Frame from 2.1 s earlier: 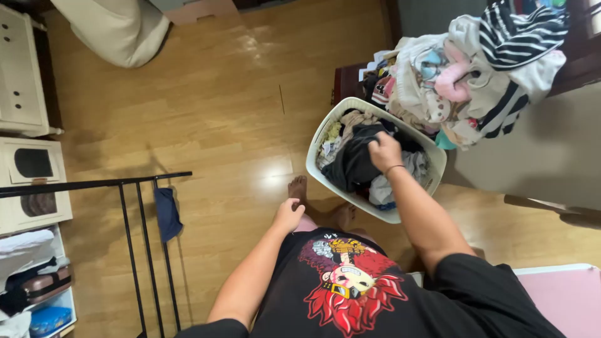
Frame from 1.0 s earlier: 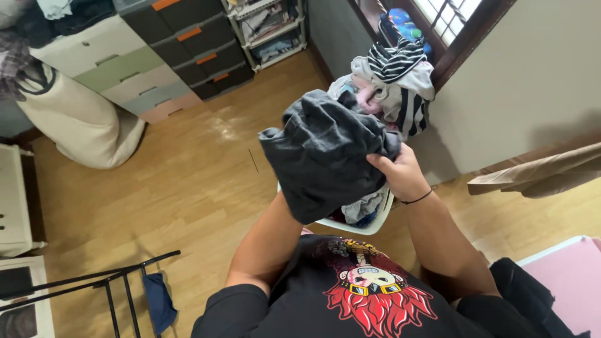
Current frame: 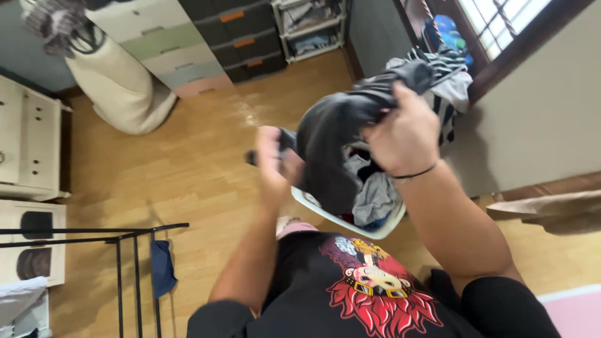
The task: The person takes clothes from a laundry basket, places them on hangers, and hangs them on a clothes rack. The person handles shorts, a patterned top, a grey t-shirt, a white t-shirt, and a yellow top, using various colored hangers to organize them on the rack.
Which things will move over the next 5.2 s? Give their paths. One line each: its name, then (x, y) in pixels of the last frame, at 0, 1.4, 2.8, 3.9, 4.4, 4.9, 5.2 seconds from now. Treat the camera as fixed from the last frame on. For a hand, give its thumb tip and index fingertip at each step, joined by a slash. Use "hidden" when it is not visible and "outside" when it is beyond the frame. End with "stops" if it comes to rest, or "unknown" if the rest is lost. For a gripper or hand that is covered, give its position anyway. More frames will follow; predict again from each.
black shorts: (343, 136) (239, 197) (106, 335) outside outside outside outside
left hand: (293, 148)/(265, 127) (215, 193)/(201, 173) outside outside outside outside outside
right hand: (397, 76)/(385, 75) (227, 172)/(209, 164) (93, 246)/(74, 256) (152, 279)/(154, 280) outside outside outside

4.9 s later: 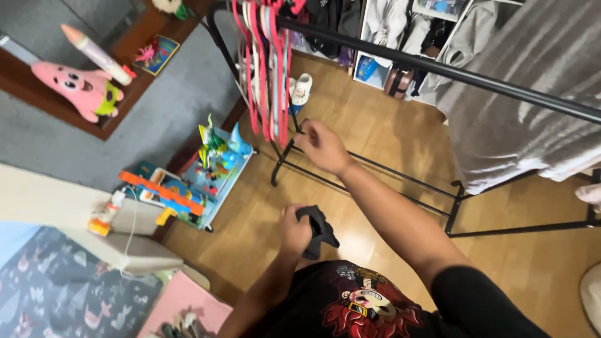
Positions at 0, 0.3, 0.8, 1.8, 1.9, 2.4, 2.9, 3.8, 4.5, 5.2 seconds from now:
black shorts: (317, 230) (304, 224) (317, 219) (354, 197) (364, 199) (368, 202) (401, 243) (418, 236) (425, 247) (438, 266)
pink plastic hanger: (285, 80) (285, 80) (330, 64) (477, 192) (422, 193) (413, 232) (442, 227) (470, 223) (479, 237) (509, 255)
left hand: (304, 216)/(303, 206) (292, 212)/(293, 201) (307, 199)/(308, 191) (370, 163)/(365, 158) (374, 163)/(372, 158) (364, 152)/(360, 148) (379, 206)/(385, 197) (385, 190)/(386, 184) (395, 199)/(397, 189) (401, 202)/(402, 199)
right hand: (299, 139)/(305, 130) (297, 103)/(304, 89) (344, 114)/(348, 98) (441, 244)/(402, 220) (413, 235)/(386, 215) (401, 234)/(416, 246) (428, 233)/(442, 238) (490, 267)/(497, 261) (506, 289)/(508, 282) (524, 312)/(521, 310)

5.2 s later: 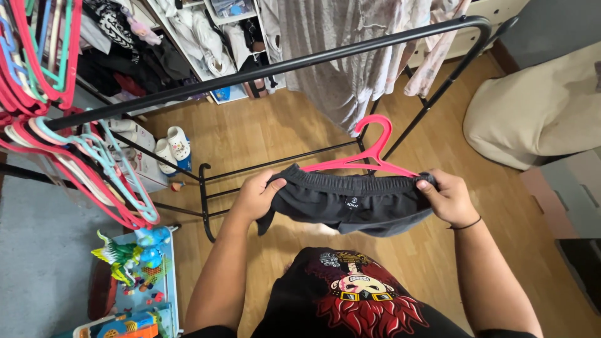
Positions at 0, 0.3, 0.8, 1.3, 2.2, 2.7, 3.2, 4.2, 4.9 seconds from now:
black shorts: (349, 202) (342, 209) (344, 209) (354, 223) (344, 231) (435, 171) (429, 155) (377, 116) (345, 91)
pink plastic hanger: (364, 160) (360, 169) (356, 173) (351, 196) (352, 199) (480, 108) (462, 107) (400, 70) (376, 50)
left hand: (285, 179)/(286, 176) (286, 186)/(286, 183) (284, 190)/(280, 193) (274, 235)/(272, 233) (288, 220)/(286, 214) (346, 180)/(344, 165) (333, 200)/(331, 190) (319, 218)/(315, 209) (350, 238)/(351, 229)
right hand: (420, 182)/(419, 182) (414, 190)/(412, 191) (409, 194)/(409, 194) (391, 202)/(391, 201) (401, 210)/(400, 209) (525, 159)/(530, 161) (510, 153)/(516, 156) (427, 118)/(449, 108) outside

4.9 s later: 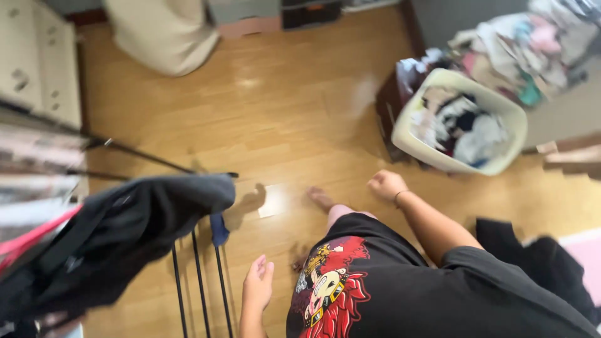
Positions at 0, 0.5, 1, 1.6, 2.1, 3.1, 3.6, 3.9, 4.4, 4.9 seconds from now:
beige patterned garment: (436, 98) (436, 98) (401, 100) (415, 105) (453, 103) (497, 86) (312, 177) (276, 213) (271, 279) outside
left hand: (270, 265)/(264, 257) (287, 236)/(281, 230) (292, 228)/(284, 224) (304, 203)/(299, 197) (351, 169)/(347, 160) (463, 87)/(475, 59) (308, 136)/(301, 133) (263, 226)/(263, 230) (248, 288)/(255, 286) outside
right hand: (368, 183)/(371, 183) (421, 134)/(425, 133) (383, 117)/(389, 111) (430, 103)/(433, 96) (469, 99)/(482, 96) (549, 60)/(567, 25) (308, 140)/(289, 109) (267, 155)/(257, 163) (268, 245)/(257, 250) (252, 324)/(247, 328)

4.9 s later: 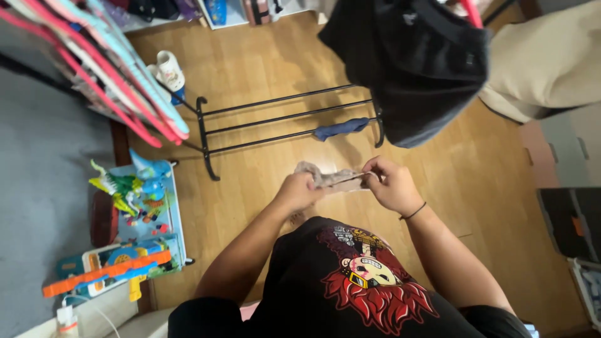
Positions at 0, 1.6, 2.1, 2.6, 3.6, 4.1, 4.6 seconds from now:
beige patterned garment: (336, 179) (374, 275) (372, 265) (363, 278) (274, 178) (270, 196) (254, 249)
left hand: (327, 191)/(312, 194) outside outside (342, 332)/(332, 323) (236, 212)/(234, 213) (230, 230)/(230, 224) (245, 252)/(241, 247)

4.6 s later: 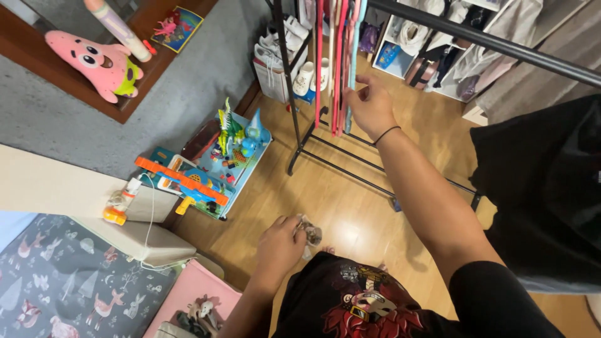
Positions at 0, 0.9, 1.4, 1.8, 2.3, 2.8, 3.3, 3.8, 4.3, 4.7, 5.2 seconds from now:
beige patterned garment: (308, 234) (312, 232) (306, 241) (306, 223) (315, 201) (336, 190) (369, 188) (381, 192) (397, 205) (415, 203) (418, 206)
clear plastic hanger: hidden (330, 28) (329, 25) (315, 70) (363, 159) (369, 177) (385, 171) (395, 175) (413, 183) (431, 177) (426, 186)
left hand: (302, 230)/(300, 224) (293, 231)/(294, 228) (293, 231)/(292, 233) (295, 220)/(291, 217) (302, 189)/(301, 185) (313, 157)/(325, 154) (337, 151)/(336, 155) (348, 161)/(350, 159) (379, 194)/(388, 169) (384, 182)/(386, 173) (387, 191)/(394, 173)
right hand: (349, 89)/(357, 79) (316, 65)/(319, 60) (323, 63)/(326, 50) (331, 110)/(335, 95) (368, 176)/(362, 164) (368, 186)/(363, 177) (406, 189)/(402, 186) (410, 196)/(409, 191) (422, 199)/(420, 199) (462, 210)/(468, 181) (470, 208)/(478, 199)

